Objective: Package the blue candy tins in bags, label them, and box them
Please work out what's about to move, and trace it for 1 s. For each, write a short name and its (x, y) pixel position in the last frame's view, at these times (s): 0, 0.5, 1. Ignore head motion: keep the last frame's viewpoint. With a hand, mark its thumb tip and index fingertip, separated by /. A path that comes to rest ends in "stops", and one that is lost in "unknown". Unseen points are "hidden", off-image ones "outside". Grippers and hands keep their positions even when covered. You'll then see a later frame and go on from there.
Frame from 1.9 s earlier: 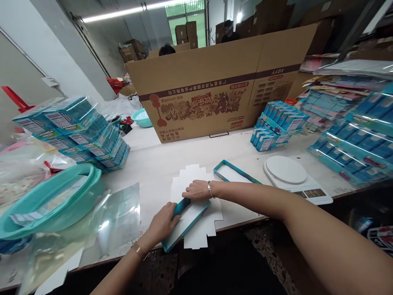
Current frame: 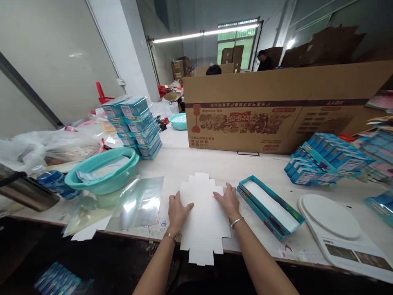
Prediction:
flat white box blank: (203, 218) (204, 215) (209, 227)
left hand: (190, 204)/(180, 193) (186, 197)/(186, 189) (186, 187)/(191, 186)
right hand: (216, 194)/(221, 190) (217, 180)/(217, 177) (221, 187)/(218, 184)

